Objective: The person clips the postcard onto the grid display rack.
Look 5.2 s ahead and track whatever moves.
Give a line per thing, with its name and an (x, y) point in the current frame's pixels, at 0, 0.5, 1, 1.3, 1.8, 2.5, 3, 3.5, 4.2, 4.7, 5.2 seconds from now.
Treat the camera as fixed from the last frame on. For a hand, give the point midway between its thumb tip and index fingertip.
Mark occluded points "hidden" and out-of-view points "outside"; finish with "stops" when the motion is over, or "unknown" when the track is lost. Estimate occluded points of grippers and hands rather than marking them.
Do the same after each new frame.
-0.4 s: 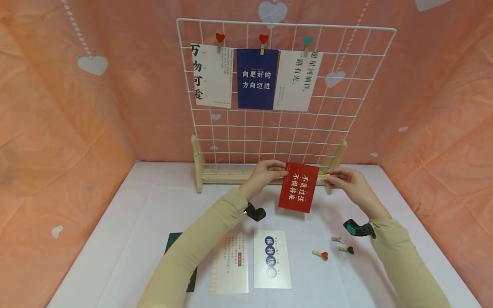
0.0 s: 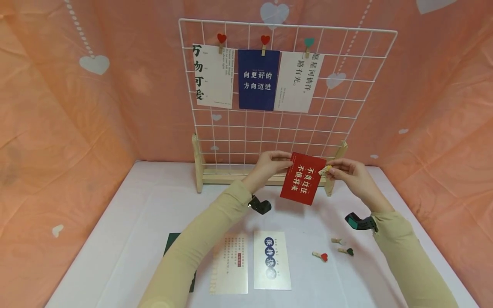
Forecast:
red postcard: (303, 179) (310, 164) (315, 140) (318, 131) (325, 117) (331, 103) (332, 97) (332, 88) (336, 86) stops
yellow heart clothespin: (326, 170) (333, 156) (344, 134) (347, 125) (356, 107) (364, 79) (364, 72) (365, 55) (359, 50) (357, 51) (355, 51)
left hand: (290, 160) (293, 145) (299, 121) (302, 114) (307, 99) (316, 83) (315, 78) (316, 70) (321, 68) stops
right hand: (325, 168) (333, 154) (345, 134) (348, 124) (356, 106) (367, 76) (365, 68) (367, 50) (361, 45) (361, 43) (356, 44)

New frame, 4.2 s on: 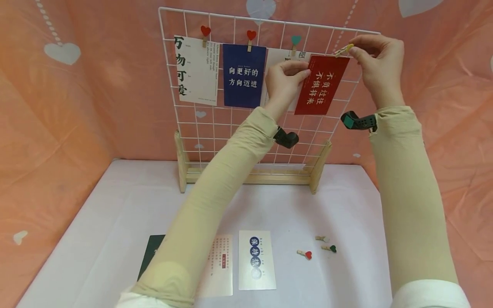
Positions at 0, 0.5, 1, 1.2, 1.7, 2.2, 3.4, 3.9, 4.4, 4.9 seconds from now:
left hand: (307, 66) (308, 64) (309, 64) (309, 63) (309, 64) (307, 64) (303, 72) (282, 96) (225, 126) (189, 170)
right hand: (347, 45) (346, 43) (342, 44) (341, 43) (340, 43) (341, 44) (342, 45) (349, 49) (347, 71) (343, 112)

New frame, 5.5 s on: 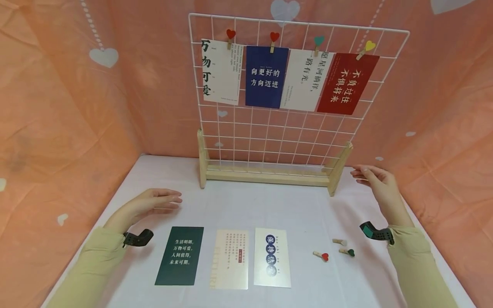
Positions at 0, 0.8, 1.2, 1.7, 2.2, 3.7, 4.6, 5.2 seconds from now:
dark green postcard: (180, 256) (180, 256) (180, 256) (180, 256) (180, 256) (182, 255) (185, 240) (192, 234)
white heart clothespin: (340, 242) (340, 242) (340, 242) (340, 242) (340, 242) (341, 236) (342, 214) (336, 207)
left hand: (176, 196) (169, 218) (173, 223) (172, 227) (170, 231) (169, 231) (172, 216) (174, 216)
right hand: (355, 167) (348, 218) (345, 229) (342, 237) (340, 239) (340, 239) (342, 216) (335, 207)

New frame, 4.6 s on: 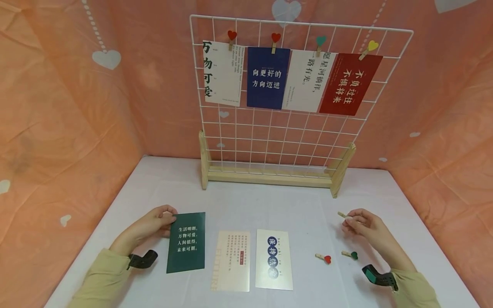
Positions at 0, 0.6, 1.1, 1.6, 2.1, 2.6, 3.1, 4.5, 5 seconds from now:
dark green postcard: (186, 242) (192, 235) (192, 229) (192, 220) (201, 204) (210, 191) (217, 181) (223, 161) (224, 154)
white heart clothespin: (344, 216) (338, 209) (327, 202) (317, 197) (304, 186) (287, 170) (275, 160) (252, 137) (251, 133)
left hand: (174, 217) (176, 217) (176, 211) (175, 203) (181, 189) (191, 176) (199, 167) (206, 148) (207, 140)
right hand: (345, 218) (338, 209) (327, 201) (317, 194) (303, 183) (287, 168) (276, 158) (254, 134) (252, 130)

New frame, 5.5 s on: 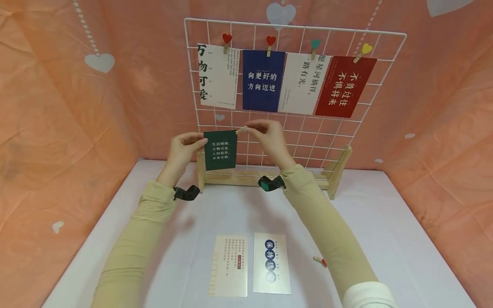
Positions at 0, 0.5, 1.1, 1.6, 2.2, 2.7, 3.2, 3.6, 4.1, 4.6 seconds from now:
white heart clothespin: (242, 130) (238, 127) (234, 126) (231, 125) (230, 125) stops
right hand: (243, 126) (239, 123) (234, 121) (231, 120) (229, 120) (227, 121) (226, 121) (225, 121) (227, 121) (237, 121)

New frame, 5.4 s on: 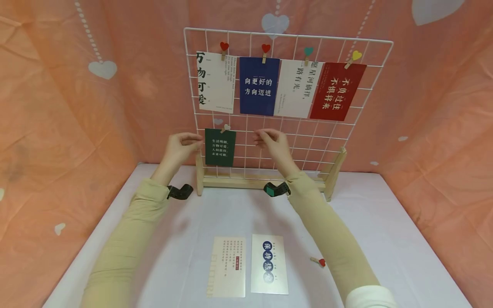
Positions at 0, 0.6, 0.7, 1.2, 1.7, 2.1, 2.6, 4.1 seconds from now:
left hand: (199, 140) (213, 171) (215, 176) (214, 195) (215, 212) (215, 220) (216, 227) (215, 239)
right hand: (254, 132) (273, 155) (278, 159) (302, 179) (327, 199) (344, 221) (348, 248) (342, 255)

